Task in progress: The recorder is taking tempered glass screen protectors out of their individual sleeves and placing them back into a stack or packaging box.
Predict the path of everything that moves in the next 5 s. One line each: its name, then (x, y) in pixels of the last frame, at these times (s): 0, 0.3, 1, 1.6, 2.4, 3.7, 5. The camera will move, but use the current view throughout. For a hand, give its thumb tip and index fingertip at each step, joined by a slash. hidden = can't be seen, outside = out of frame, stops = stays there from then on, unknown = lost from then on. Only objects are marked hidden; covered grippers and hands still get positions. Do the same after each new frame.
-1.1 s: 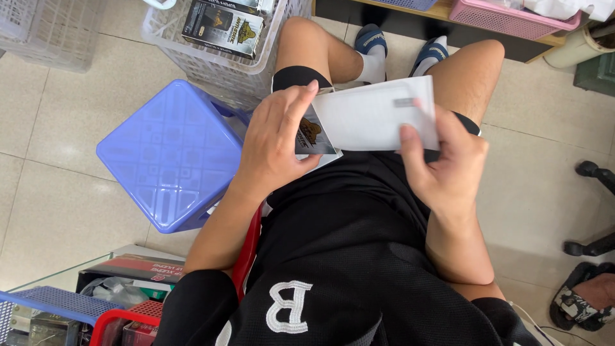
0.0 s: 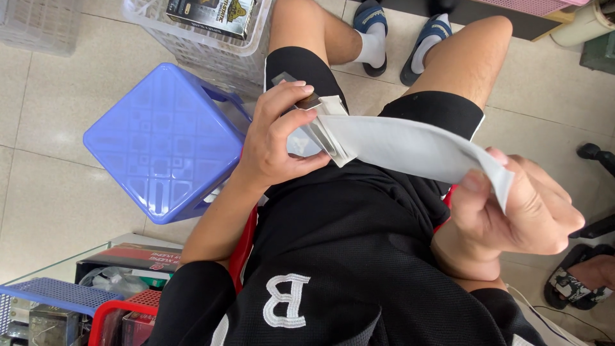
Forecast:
black and silver screen protector box: (312, 117) (311, 124) (271, 102) (303, 165) (310, 213) (315, 213) (304, 212)
screen protector in white sleeve: (413, 146) (424, 150) (349, 112) (326, 124) (295, 138) stops
left hand: (334, 147)/(310, 112) (342, 155)/(308, 126) (295, 125)/(253, 80) (297, 203)/(303, 117) (278, 244)/(338, 157) (287, 244)/(347, 181) (278, 239)/(360, 153)
right hand: (475, 161)/(487, 146) (491, 162)/(511, 143) (376, 102)/(384, 83) (328, 141)/(323, 115) (338, 248)/(342, 207) (353, 223)/(342, 207) (343, 220)/(334, 204)

